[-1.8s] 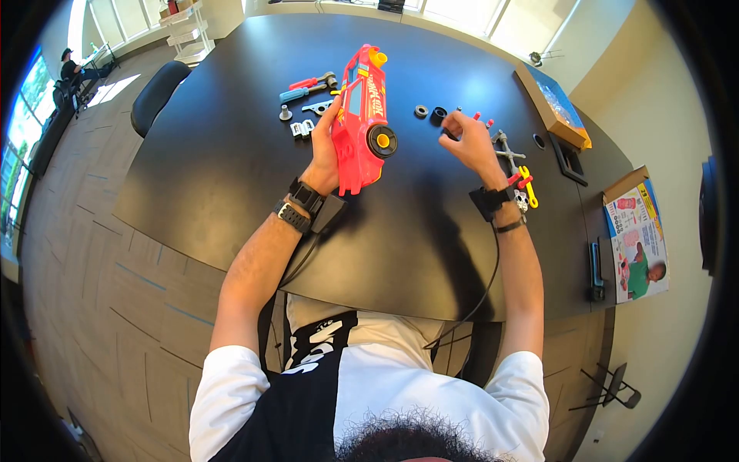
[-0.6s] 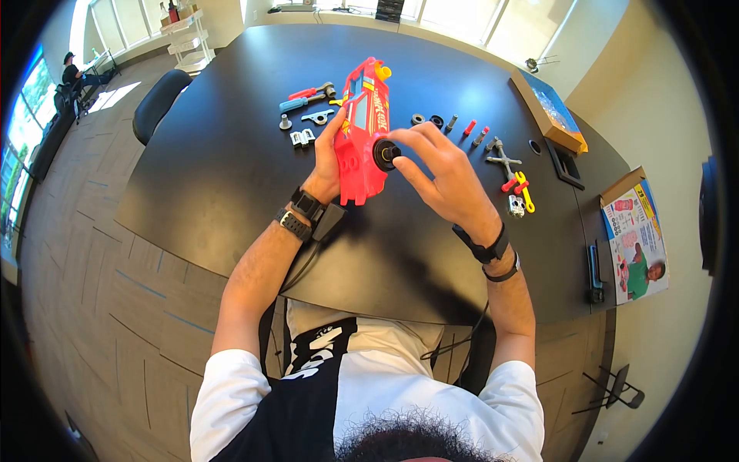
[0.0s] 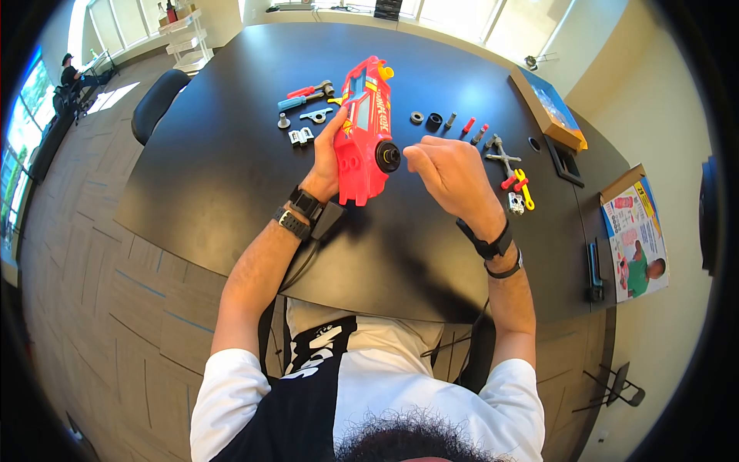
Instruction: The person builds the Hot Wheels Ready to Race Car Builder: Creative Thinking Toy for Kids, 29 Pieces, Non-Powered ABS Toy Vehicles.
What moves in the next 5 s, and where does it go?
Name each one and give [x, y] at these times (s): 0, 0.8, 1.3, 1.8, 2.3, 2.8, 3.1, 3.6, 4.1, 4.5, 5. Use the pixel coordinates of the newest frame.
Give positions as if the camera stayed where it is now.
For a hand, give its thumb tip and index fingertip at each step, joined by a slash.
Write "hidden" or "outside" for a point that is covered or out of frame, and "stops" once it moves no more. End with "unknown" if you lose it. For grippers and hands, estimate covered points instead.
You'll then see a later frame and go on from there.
red toy car body: [365, 131] [363, 129] [367, 131] [370, 133] [369, 132] [372, 137] [374, 147] stops
black plastic bolt: [391, 155] [391, 152] [393, 160] [399, 161] [398, 160] [406, 166] [403, 180] [397, 178] stops
small black wheel: [434, 121] [434, 121] [434, 121] [434, 121] [434, 121] [434, 121] [434, 122] [432, 133] [408, 84] [393, 88] [391, 85]
left hand: [343, 104]/[374, 109] [340, 103]/[372, 106] [345, 104]/[374, 108] [350, 107]/[380, 113] [347, 106]/[377, 113] [352, 110]/[376, 114] [358, 112]/[382, 120] [353, 112]/[378, 118] stops
right hand: [405, 154]/[416, 155] [400, 156]/[407, 146] [397, 166]/[404, 154] [406, 161]/[409, 133] [433, 160]/[441, 171] [429, 159]/[434, 164] [438, 130]/[438, 122] [435, 135]/[437, 127] [408, 89]/[413, 72] [423, 81]/[424, 104] [416, 119]/[414, 113]

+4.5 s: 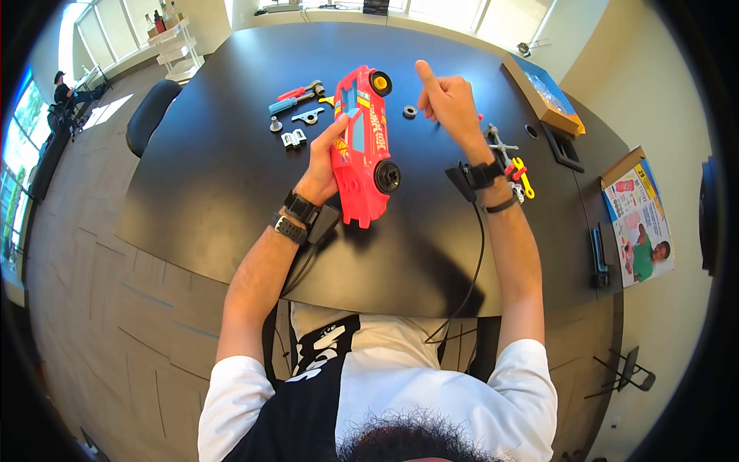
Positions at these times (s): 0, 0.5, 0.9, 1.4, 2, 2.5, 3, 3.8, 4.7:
gray wheel rim ring: [409, 111] [407, 115] [401, 93] [381, 81] stops
gray plastic bolt: [444, 111] [444, 111] hidden hidden hidden hidden hidden hidden [384, 81]
right hand: [411, 74]/[414, 97] [409, 113]/[406, 107] [403, 100]/[404, 93] [396, 92]/[392, 81] [389, 91]/[386, 80] [387, 88]/[381, 65] [405, 77]/[398, 70] [444, 119]/[441, 118] [386, 79]/[395, 73]

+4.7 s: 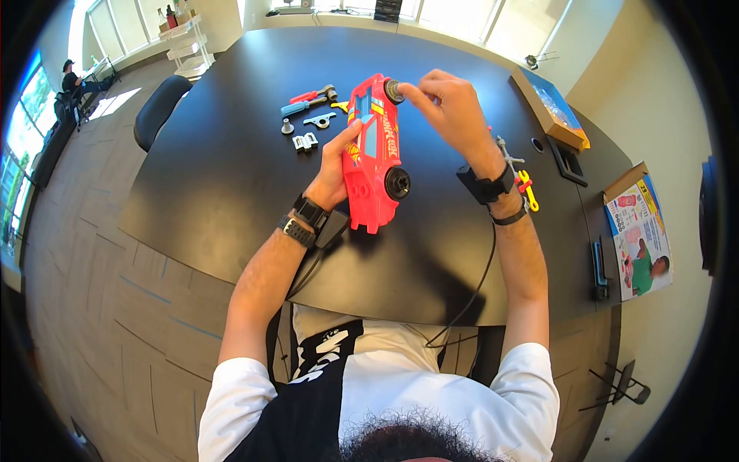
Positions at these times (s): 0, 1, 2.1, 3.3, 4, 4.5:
red toy car body: [373, 152] [375, 153] [378, 153] [404, 138] [409, 148] [406, 146]
chrome engine piece with two holes: hidden hidden hidden hidden [456, 194] [430, 187]
left hand: [358, 116]/[384, 121] [362, 118]/[389, 123] [367, 118]/[390, 124] [376, 101]/[426, 121] [401, 126]/[420, 138] [413, 162]/[414, 141]
right hand: [403, 89]/[411, 84] [412, 91]/[423, 98] [417, 82]/[420, 85] [515, 191]/[527, 193] [433, 195]/[453, 183] [413, 196]/[427, 170]

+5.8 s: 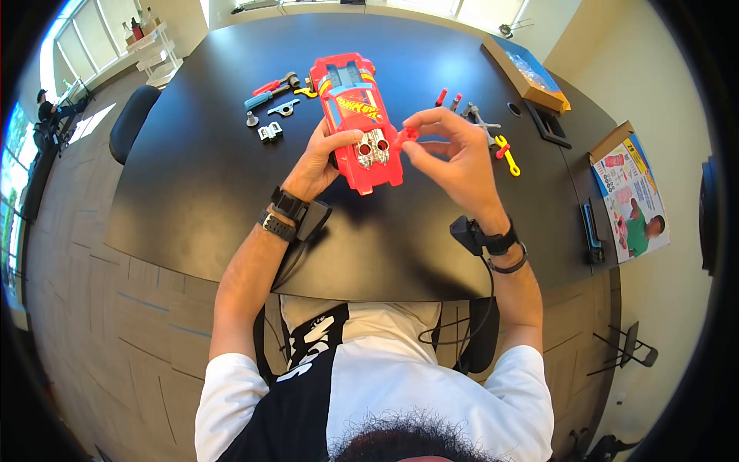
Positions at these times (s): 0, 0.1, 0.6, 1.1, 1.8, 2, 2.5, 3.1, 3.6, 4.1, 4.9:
red plastic bolt: [405, 136] [392, 139] hidden hidden [373, 162] [371, 162] [363, 159] [356, 156] stops
red plastic bolt: [502, 151] [502, 151] [502, 151] [502, 151] [502, 151] [502, 151] [502, 151] hidden hidden [400, 123] [377, 158]
left hand: [361, 126]/[363, 106] [358, 123]/[364, 104] [354, 121]/[361, 101] [359, 125]/[367, 105] [362, 128]/[370, 109] [361, 127]/[369, 107] [364, 129]/[369, 108] [344, 122]/[357, 107] stops
right hand: [409, 140]/[407, 124] [394, 145]/[394, 124] [372, 151]/[386, 139] [373, 164]/[387, 150] [364, 165]/[379, 151] [364, 162]/[380, 149] [366, 167]/[385, 165] [479, 118]/[486, 113] [478, 152]/[480, 145] [406, 128]/[402, 105] [381, 171]/[397, 154]

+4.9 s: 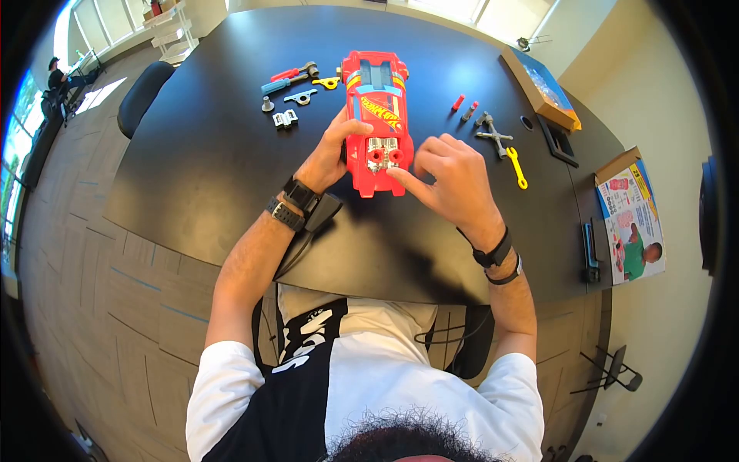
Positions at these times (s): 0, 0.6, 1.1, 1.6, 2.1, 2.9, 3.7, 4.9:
red toy car body: [378, 120] [377, 120] [375, 119] [376, 120] [380, 122] [380, 121] [392, 122] [415, 136]
chrome engine piece with two holes: [383, 155] [382, 152] [381, 153] [382, 155] [383, 159] [384, 159] [396, 159] [419, 167]
red plastic bolt: [375, 156] [374, 153] [373, 154] [375, 156] [375, 161] [376, 160] [387, 159] [412, 167]
red plastic bolt: [396, 156] [394, 153] [395, 153] [396, 155] [396, 162] [397, 160] [406, 161] [431, 169]
chrome twin exhaust piece: [285, 119] [285, 119] [285, 119] [285, 119] [285, 119] [285, 119] [285, 119] [370, 74]
left hand: [368, 119]/[382, 103] [369, 119]/[381, 98] [366, 118]/[380, 100] [369, 122]/[381, 100] [372, 124]/[383, 101] [372, 125]/[384, 101] [380, 120]/[393, 96] [368, 82]/[366, 69]
right hand: [400, 169]/[417, 154] [395, 166]/[418, 151] [385, 170]/[414, 152] [388, 166]/[409, 148] [395, 170]/[408, 155] [391, 167]/[404, 152] [422, 131]/[406, 137] [436, 138]/[420, 140]

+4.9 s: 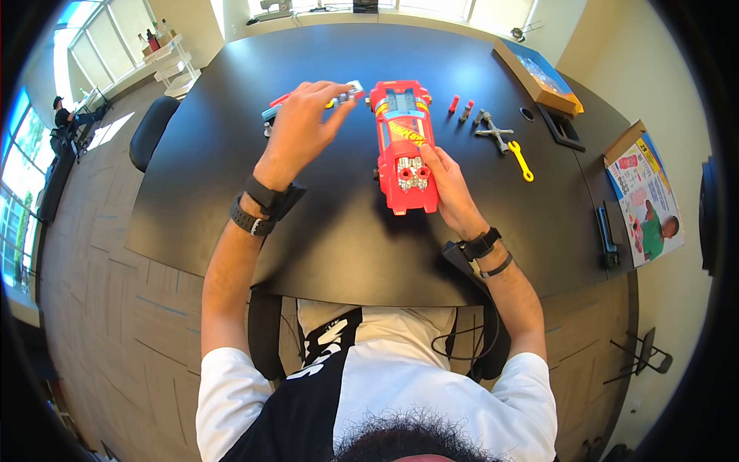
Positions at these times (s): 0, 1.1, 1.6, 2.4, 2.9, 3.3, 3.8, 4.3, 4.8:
red toy car body: [405, 143] [386, 147] [384, 149] [402, 146] [388, 128] [418, 157] [410, 159] [400, 157] [399, 159]
chrome engine piece with two holes: [413, 173] [392, 185] [388, 187] [425, 183] hidden hidden hidden hidden hidden
red plastic bolt: [406, 174] [385, 189] [380, 192] [430, 182] hidden hidden hidden hidden hidden
red plastic bolt: [424, 173] [401, 189] [399, 191] [442, 181] hidden hidden hidden hidden hidden
chrome twin exhaust piece: [348, 92] [386, 101] [384, 102] [401, 95] hidden hidden hidden hidden hidden
silver spoiler with ring: [298, 119] [298, 119] [298, 119] [298, 119] [298, 119] [304, 121] [312, 124] [359, 79] [391, 94]
left hand: [350, 99]/[347, 86] [388, 96]/[393, 94] [384, 96]/[387, 96] [358, 129]/[367, 120] [403, 129]/[399, 112] [323, 110]/[312, 109] [309, 125]/[306, 122] [355, 93]/[351, 78] [376, 108]/[379, 100]
right hand: [425, 143]/[412, 146] [407, 153]/[397, 152] [403, 155]/[395, 156] [435, 144]/[403, 145] [404, 165]/[401, 145] [431, 175]/[410, 168] [423, 181]/[405, 169] [409, 187]/[402, 171] [403, 193]/[397, 173]

